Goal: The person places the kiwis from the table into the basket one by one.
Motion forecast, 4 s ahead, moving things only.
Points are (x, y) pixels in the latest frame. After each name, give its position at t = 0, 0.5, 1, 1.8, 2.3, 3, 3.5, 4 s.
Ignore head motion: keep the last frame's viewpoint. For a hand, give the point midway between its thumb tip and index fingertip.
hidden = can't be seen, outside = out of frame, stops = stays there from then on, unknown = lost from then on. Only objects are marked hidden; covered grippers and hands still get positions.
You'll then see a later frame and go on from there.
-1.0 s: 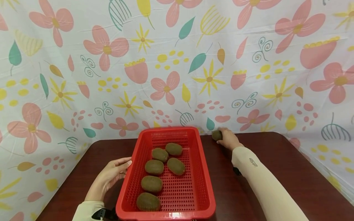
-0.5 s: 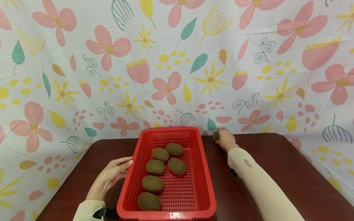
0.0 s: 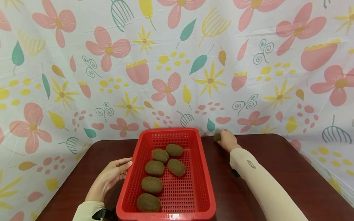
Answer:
brown kiwi: (218, 137) (220, 136) (221, 133) (203, 122) (180, 129) (164, 155) (167, 171) hidden
right hand: (226, 140) (227, 139) (228, 135) (209, 121) (186, 129) (172, 157) (173, 168) unknown

